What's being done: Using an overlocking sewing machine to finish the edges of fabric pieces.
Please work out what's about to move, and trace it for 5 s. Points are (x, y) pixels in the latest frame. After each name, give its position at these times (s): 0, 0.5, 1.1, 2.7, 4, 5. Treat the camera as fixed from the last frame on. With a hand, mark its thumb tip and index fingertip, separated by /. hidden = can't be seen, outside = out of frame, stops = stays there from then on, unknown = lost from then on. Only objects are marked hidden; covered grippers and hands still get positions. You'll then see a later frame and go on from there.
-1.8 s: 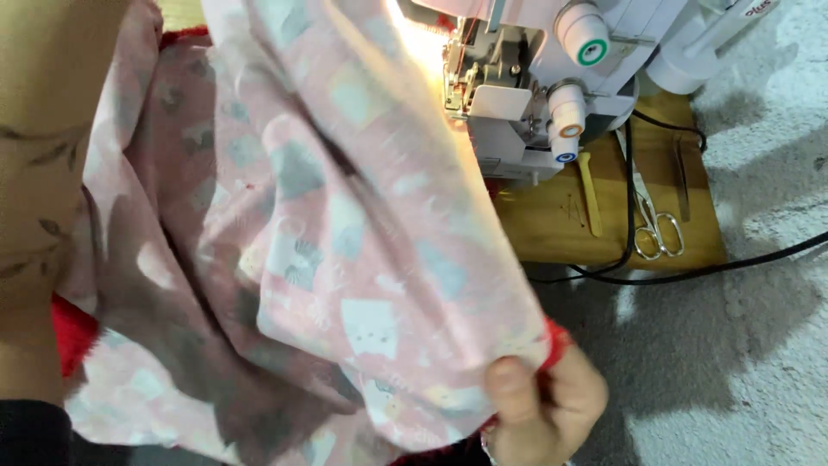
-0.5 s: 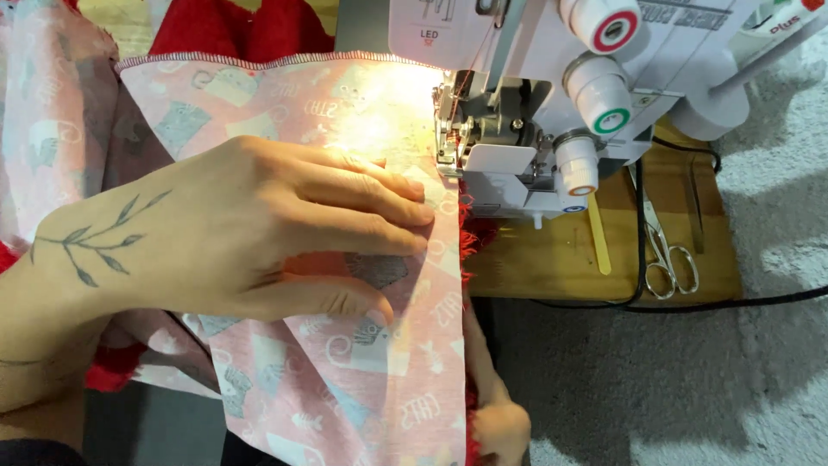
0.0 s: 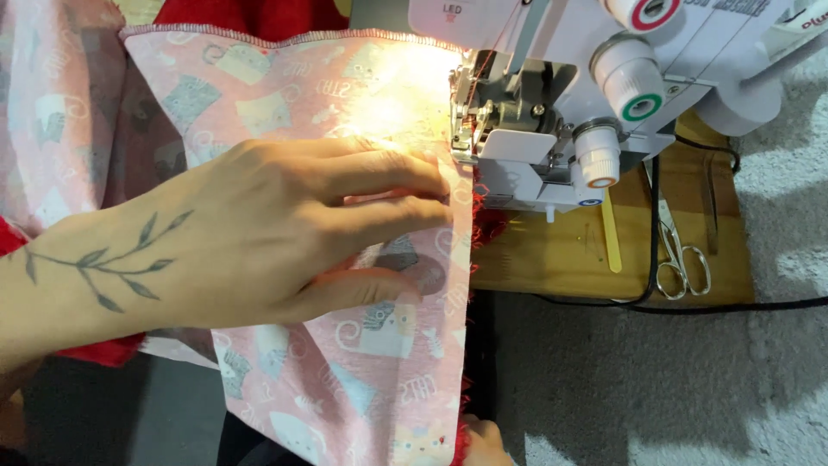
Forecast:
pink cat-print fabric with red fleece layer: (304, 233) (296, 245) (300, 236) (272, 235) (283, 230) (271, 229)
dark-headed sewing pin: hidden hidden hidden hidden (433, 322) (415, 259)
left hand: (413, 294)/(455, 225) (407, 264)/(449, 211) (402, 232)/(436, 187) (406, 252)/(442, 191) (369, 249)/(445, 213) (366, 202)/(418, 155)

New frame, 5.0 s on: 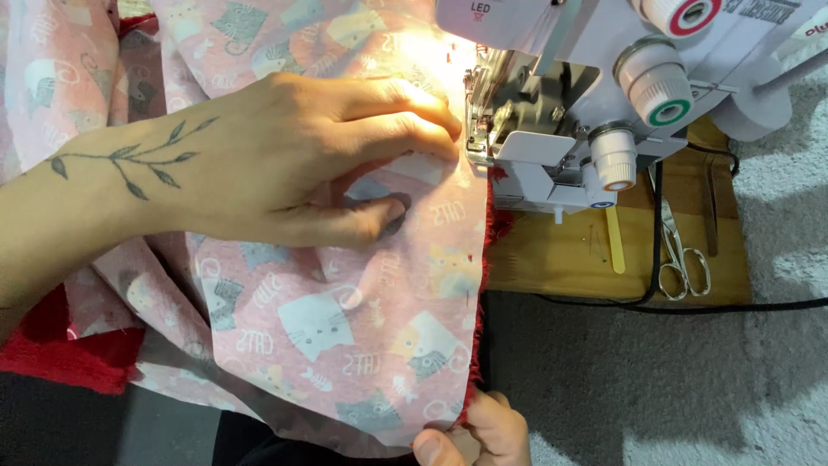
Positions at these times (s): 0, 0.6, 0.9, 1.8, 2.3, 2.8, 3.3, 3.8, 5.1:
pink cat-print fabric with red fleece layer: (285, 233) (284, 225) (284, 222) (265, 218) (270, 225) (292, 196) (322, 215) (301, 242) (275, 240)
dark-headed sewing pin: (462, 276) (472, 246) (471, 229) (479, 200) (479, 184) (524, 261) (599, 245) stops
left hand: (389, 208)/(444, 161) (398, 176)/(448, 135) (399, 159)/(449, 117) (462, 174)/(454, 169) (472, 162)/(461, 160) (514, 218)/(506, 229) (424, 222)/(438, 197) (421, 265)/(448, 214) (389, 236)/(451, 209)
right hand: (428, 429)/(429, 389) (436, 429)/(452, 362) (439, 426)/(457, 357) (496, 215)/(490, 227) (483, 203)/(484, 200) (526, 262)/(534, 265) (611, 255)/(612, 249) (466, 361)/(450, 291) (387, 456)/(415, 452)

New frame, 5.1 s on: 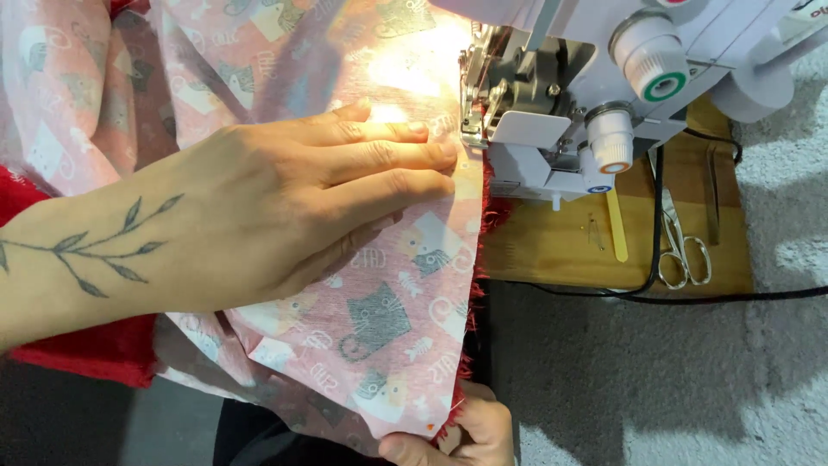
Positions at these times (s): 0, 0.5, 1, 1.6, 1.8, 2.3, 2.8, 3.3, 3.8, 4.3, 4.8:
pink cat-print fabric with red fleece layer: (265, 220) (256, 216) (259, 218) (256, 218) (256, 210) (257, 202) (261, 206) (258, 191) (260, 209) (249, 206) (241, 205)
orange-headed sewing pin: (437, 418) (442, 407) (451, 381) (461, 347) (461, 336) (466, 304) (468, 286) (454, 282) (456, 283) (462, 259) (465, 233)
left hand: (379, 215)/(442, 187) (376, 180)/(448, 165) (376, 148)/(442, 140) (400, 216)/(438, 115) (395, 200)/(441, 100) (403, 172)/(442, 75) (412, 147)/(423, 87) (412, 253)/(455, 196) (401, 227)/(444, 188) (407, 199)/(441, 167) (406, 217)/(437, 140)
right hand: (381, 441)/(411, 438) (397, 430)/(414, 407) (414, 415)/(435, 353) (418, 399)/(424, 338) (419, 396)/(426, 323) (417, 372)/(430, 315) (446, 379)/(420, 256) (393, 386)/(484, 224) (400, 419)/(421, 372) (422, 404)/(431, 346) (434, 385)/(440, 337)

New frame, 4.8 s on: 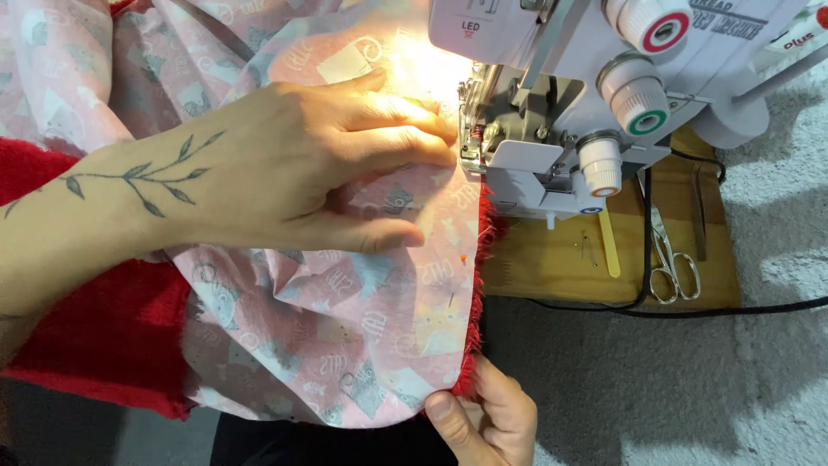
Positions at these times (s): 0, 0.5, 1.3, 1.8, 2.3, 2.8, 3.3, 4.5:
pink cat-print fabric with red fleece layer: (259, 227) (255, 227) (261, 211) (256, 211) (265, 222) (263, 210) (301, 206) (270, 219)
orange-headed sewing pin: (468, 251) (471, 225) (476, 190) (474, 188) (484, 193) (475, 136) (619, 255) (585, 252)
left hand: (416, 238)/(443, 166) (416, 223)/(445, 145) (422, 187)/(451, 111) (470, 194)/(465, 195) (471, 184)/(480, 185) (440, 161)/(460, 147) (478, 244)/(498, 199) (440, 251)/(471, 226)
right hand: (438, 398)/(442, 351) (443, 378)/(433, 335) (461, 338)/(453, 299) (488, 295)/(463, 264) (467, 223)/(468, 228) (481, 229)/(521, 215) (622, 256)/(629, 254) (417, 392)/(410, 357)

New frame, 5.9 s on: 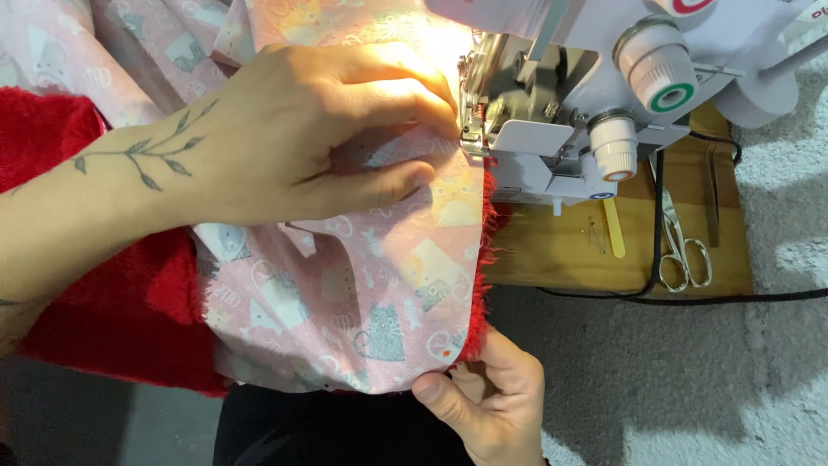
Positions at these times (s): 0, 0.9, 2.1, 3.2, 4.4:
pink cat-print fabric with red fleece layer: (259, 214) (258, 214) (263, 203) (251, 198) (248, 214)
orange-headed sewing pin: (446, 352) (454, 315) (454, 313) (463, 268) (482, 214)
left hand: (432, 168)/(444, 147) (387, 162)/(393, 92) outside/(204, 1) (406, 196)/(448, 154) (422, 198)/(476, 147)
right hand: (426, 381)/(425, 335) (432, 373)/(449, 279) (416, 422)/(394, 348) (435, 409)/(429, 317) (431, 410)/(433, 226)

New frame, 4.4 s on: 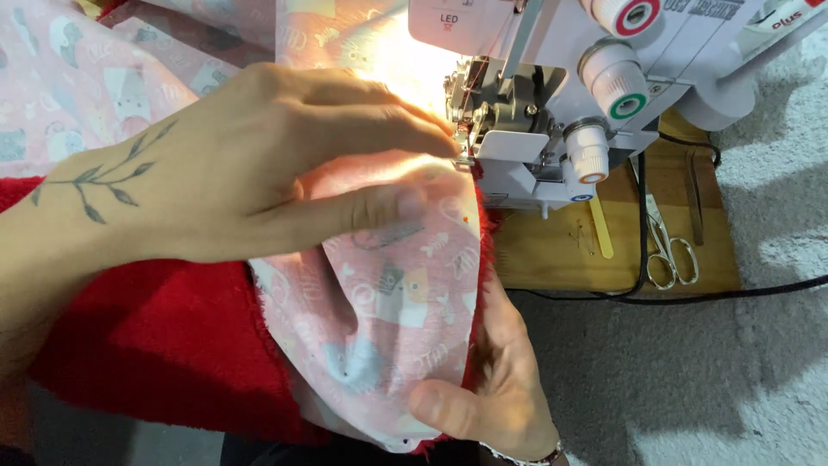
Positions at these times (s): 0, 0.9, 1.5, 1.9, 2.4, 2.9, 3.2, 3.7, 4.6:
pink cat-print fabric with red fleece layer: (259, 227) (257, 222) (255, 223) (249, 219) (231, 219) (227, 218) (236, 209) (236, 209) (262, 212)
orange-headed sewing pin: (464, 220) (447, 213) (441, 180) (429, 173) (415, 178) (437, 168) (437, 126) (565, 259) (567, 242)
left hand: (409, 206)/(457, 162) (390, 207)/(431, 183) (394, 173)/(415, 169) (397, 169)/(418, 166) (439, 177)/(444, 182) (440, 142)/(436, 147) (376, 148)/(424, 128) (469, 271)/(476, 240) (405, 252)/(437, 205)
right hand: (423, 395)/(424, 234) (405, 410)/(404, 372) (413, 400)/(421, 348) (462, 303)/(451, 246) (464, 216)/(457, 228) (446, 200)/(449, 210) (468, 235)/(528, 204) (580, 260)/(590, 261) (390, 400)/(382, 352)

